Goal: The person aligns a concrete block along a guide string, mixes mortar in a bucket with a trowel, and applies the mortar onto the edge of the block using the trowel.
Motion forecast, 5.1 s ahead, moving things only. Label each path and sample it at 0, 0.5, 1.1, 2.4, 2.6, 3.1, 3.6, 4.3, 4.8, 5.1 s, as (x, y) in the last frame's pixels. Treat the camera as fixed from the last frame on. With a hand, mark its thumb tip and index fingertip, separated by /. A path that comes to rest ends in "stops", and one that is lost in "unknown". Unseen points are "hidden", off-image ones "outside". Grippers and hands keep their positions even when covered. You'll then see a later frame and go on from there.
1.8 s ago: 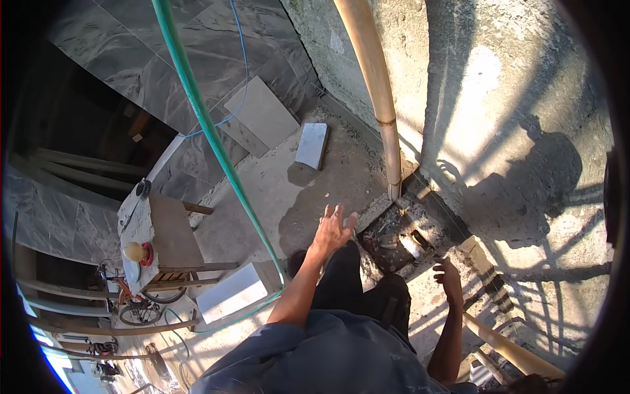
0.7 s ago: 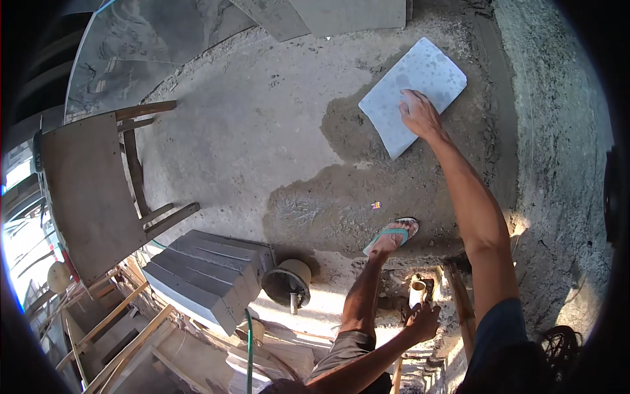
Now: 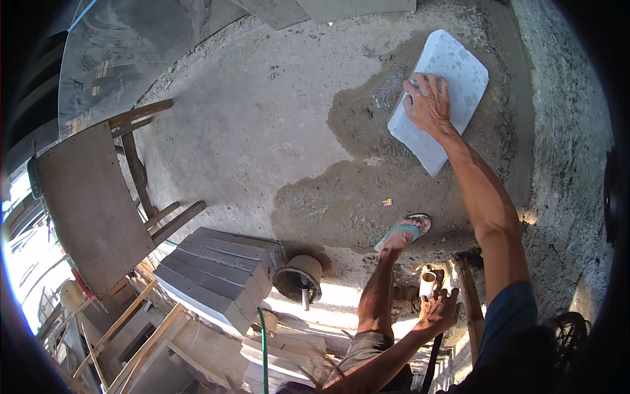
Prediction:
light gray concrete block: (439, 100) (473, 119) (493, 134) outside outside outside (460, 385) (472, 348) (471, 335) (471, 333)
left hand: (458, 305)/(454, 291) (469, 306)/(465, 292) (462, 314)/(458, 302) (370, 370)/(374, 362) (376, 387)/(381, 381) (384, 344)/(385, 338) (395, 366)/(397, 360) (398, 362)/(397, 359) (404, 358)/(403, 354) (406, 359)/(405, 356)
right hand: (410, 99)/(408, 86) (484, 138)/(478, 117) (495, 127)/(526, 137) outside outside outside outside (462, 362)/(479, 359) (461, 349)/(478, 344) (460, 347)/(477, 342)

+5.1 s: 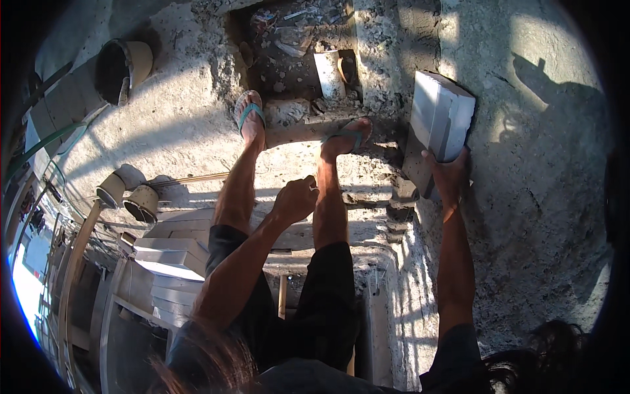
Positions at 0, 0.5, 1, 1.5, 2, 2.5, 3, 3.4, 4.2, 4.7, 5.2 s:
light gray concrete block: (438, 128) (440, 132) (445, 137) (437, 132) (435, 128) (450, 91) (456, 41) (456, 38) (449, 15) outside (458, 16)
left hand: (314, 190)/(313, 187) (369, 149)/(371, 127) (428, 101)/(460, 87) (424, 91)/(453, 84) (429, 88)/(455, 79) (434, 44)/(452, 35) outside outside outside unknown
right hand: (426, 153)/(457, 143) (434, 157)/(462, 144) (441, 186)/(459, 191) (403, 176)/(426, 191) (409, 162)/(433, 177) (421, 134)/(446, 151) (428, 94)/(457, 107) (429, 90)/(460, 103) (427, 69)/(459, 77) (427, 42)/(461, 53) (431, 67)/(464, 77)

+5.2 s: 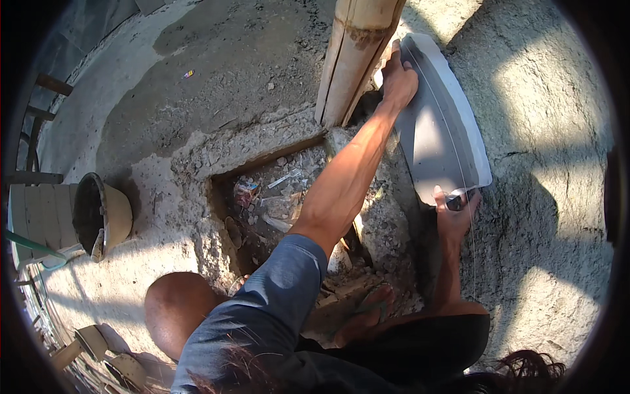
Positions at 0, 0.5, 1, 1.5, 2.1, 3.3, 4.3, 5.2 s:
light gray concrete block: (443, 118) (430, 99) (440, 127) (444, 135) (446, 131) (460, 196) (459, 200) (470, 266)
left hand: (405, 65)/(395, 42) (386, 42)/(374, 22) (403, 70)/(389, 48) (408, 79)/(393, 57) (413, 60)/(398, 43) (440, 138)/(431, 107) (440, 143)/(433, 116) (465, 229)/(466, 208)
right hand: (438, 191)/(469, 182) (427, 166)/(458, 159) (435, 202)/(460, 194) (438, 209)/(469, 197) (441, 188)/(467, 183) (450, 260)/(475, 250) (449, 266)/(476, 256) (453, 314)/(479, 308)

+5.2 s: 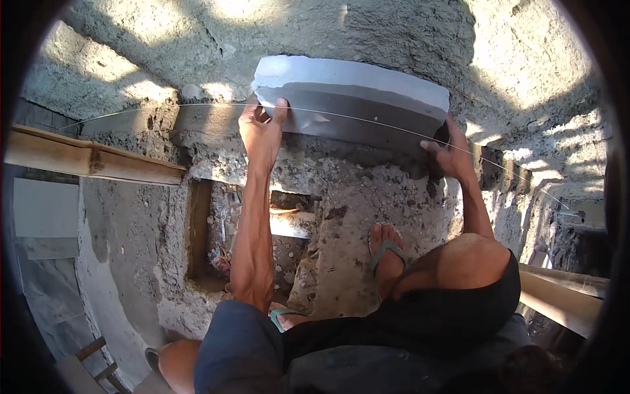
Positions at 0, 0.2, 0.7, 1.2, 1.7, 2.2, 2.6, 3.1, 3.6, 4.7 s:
light gray concrete block: (352, 101) (396, 112) (400, 119) (439, 129) (425, 126) (424, 127) (425, 133) (419, 122) (404, 113) (404, 118)
left hand: (287, 100)/(274, 88) (335, 111)/(320, 95) (339, 118)/(321, 101) (391, 123)/(374, 103) (364, 113)/(353, 106) (359, 125)/(355, 114) (363, 128)/(355, 125) (348, 114)/(344, 107) (326, 107)/(325, 105) (335, 103)/(334, 99)
right hand: (421, 143)/(435, 106) (454, 156)/(461, 123) (456, 165)/(470, 128) (483, 168)/(490, 143) (480, 167)/(484, 145) (471, 173)/(479, 142) (471, 175)/(481, 143) (470, 162)/(479, 128) (460, 156)/(473, 123) (464, 158)/(472, 127)

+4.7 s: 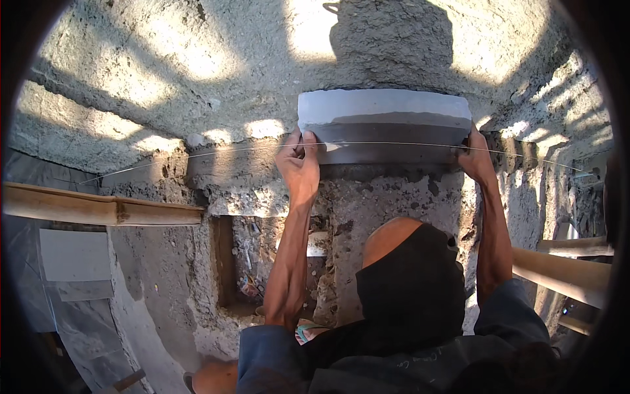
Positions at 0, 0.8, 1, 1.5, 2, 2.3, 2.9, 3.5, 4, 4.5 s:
light gray concrete block: (384, 125) (297, 215) (289, 225) (329, 211) (344, 218) (348, 220) (343, 221) (345, 223) (346, 225) (353, 220)
left hand: (312, 130)/(314, 125) (224, 201)/(232, 210) (209, 223)/(226, 224) (253, 231)/(261, 240) (280, 235)/(269, 232) (294, 253)/(265, 219) (276, 256)/(258, 220) (276, 257)/(267, 218) (278, 260)/(275, 220) (277, 257)/(274, 224)
right hand: (458, 148)/(459, 114) (370, 230)/(386, 185) (360, 244)/(371, 189) (407, 216)/(411, 163) (420, 208)/(426, 171) (427, 210)/(432, 178) (418, 227)/(421, 185) (411, 225)/(418, 184) (413, 225)/(416, 187) (417, 238)/(413, 174)

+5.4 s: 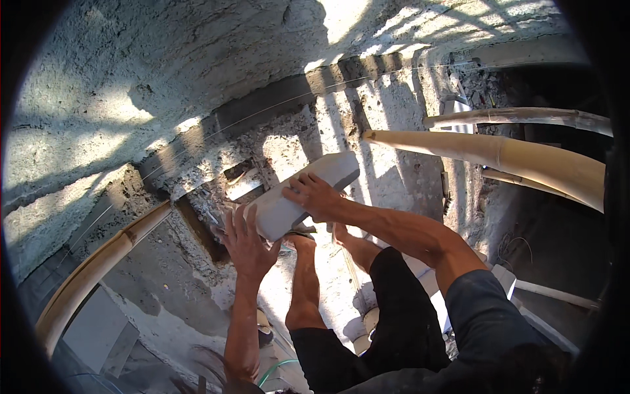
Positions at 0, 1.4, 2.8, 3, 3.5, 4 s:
light gray concrete block: (303, 194) (446, 226) (404, 103) (404, 101) (397, 92) (391, 93)
left hand: (277, 237)/(251, 208) (580, 187)/(564, 134) (363, 195)/(355, 196) (359, 154)/(347, 147) (378, 115)/(359, 94) (378, 109)/(360, 91)
right hand: (308, 210)/(285, 191) (445, 240)/(453, 214) (405, 112)/(389, 95) (403, 111)/(386, 95) (402, 102)/(399, 80) (422, 75)/(410, 73)

